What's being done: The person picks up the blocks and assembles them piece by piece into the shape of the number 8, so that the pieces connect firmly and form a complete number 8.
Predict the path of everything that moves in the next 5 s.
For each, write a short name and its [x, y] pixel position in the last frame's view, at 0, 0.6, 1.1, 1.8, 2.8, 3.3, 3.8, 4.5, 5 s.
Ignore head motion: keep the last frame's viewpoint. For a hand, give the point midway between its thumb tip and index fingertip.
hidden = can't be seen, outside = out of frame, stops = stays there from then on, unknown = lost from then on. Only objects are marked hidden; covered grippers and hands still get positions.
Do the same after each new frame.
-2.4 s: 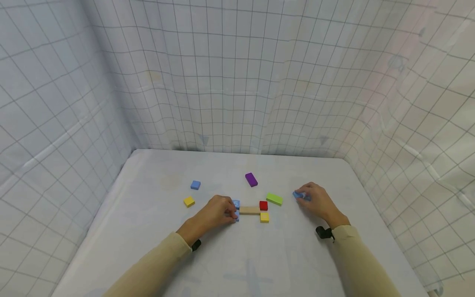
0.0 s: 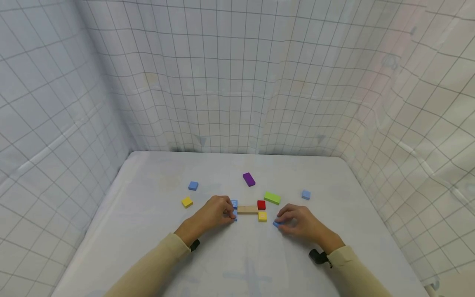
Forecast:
light blue square block: [278, 223] [272, 228] [268, 229] [265, 229] stops
left hand: [226, 219] [227, 219] [226, 219] [226, 219] [226, 218] [226, 220] [227, 219] [210, 205] [189, 201]
right hand: [271, 226] [265, 230] [262, 232] [258, 232] stops

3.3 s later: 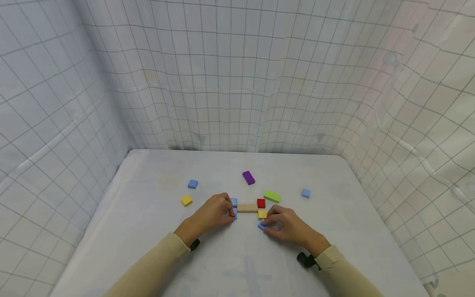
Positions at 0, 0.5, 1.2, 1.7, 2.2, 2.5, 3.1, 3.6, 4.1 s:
yellow square block: [186, 200] [186, 200] [186, 200] [186, 200] [187, 199] [187, 199] [190, 204] [196, 209] [200, 211]
left hand: [226, 218] [227, 217] [210, 204] [189, 200] [182, 202] [182, 202] [185, 207] [191, 211] [195, 213]

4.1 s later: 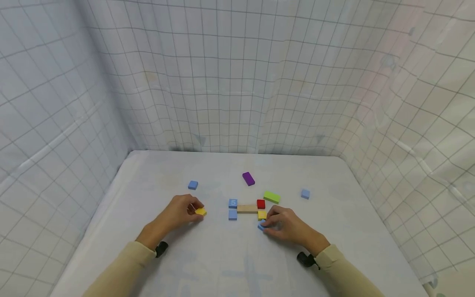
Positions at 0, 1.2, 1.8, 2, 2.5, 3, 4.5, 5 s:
yellow square block: [200, 211] [216, 221] [223, 223] [225, 224] [229, 225] [232, 225] stops
left hand: [195, 214] [211, 223] [217, 225] [218, 226] [221, 228] stops

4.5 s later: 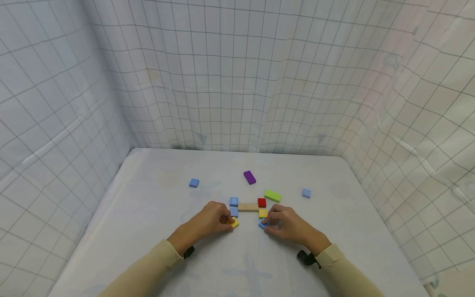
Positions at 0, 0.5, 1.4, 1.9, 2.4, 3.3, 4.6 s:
lime green rectangular block: [273, 196] [273, 196] [273, 196] [273, 196] [276, 200] [283, 219] [274, 236]
right hand: [257, 228] [258, 225] [265, 198] [266, 199] [271, 204] [280, 225] [269, 241]

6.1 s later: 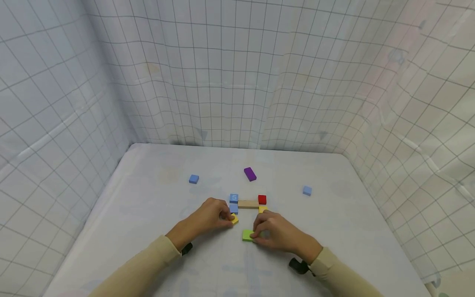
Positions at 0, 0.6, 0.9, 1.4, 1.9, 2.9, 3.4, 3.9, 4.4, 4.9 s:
lime green rectangular block: [251, 236] [248, 232] [248, 230] [247, 227] stops
right hand: [245, 240] [242, 236] [242, 234] [242, 231] [242, 230] [241, 230] [241, 230] [242, 230] [254, 223] [257, 224]

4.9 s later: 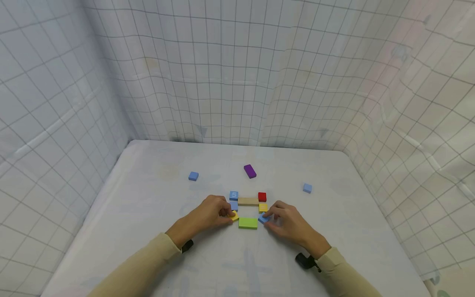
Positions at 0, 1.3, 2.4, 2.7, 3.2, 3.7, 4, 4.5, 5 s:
left hand: [225, 220] [225, 220] [225, 219] [225, 219] [226, 214] [223, 204] [222, 204] [223, 205] [223, 200]
right hand: [257, 222] [248, 224] [249, 220] [256, 212] [258, 209] [257, 210] [257, 210] [257, 210] [263, 206]

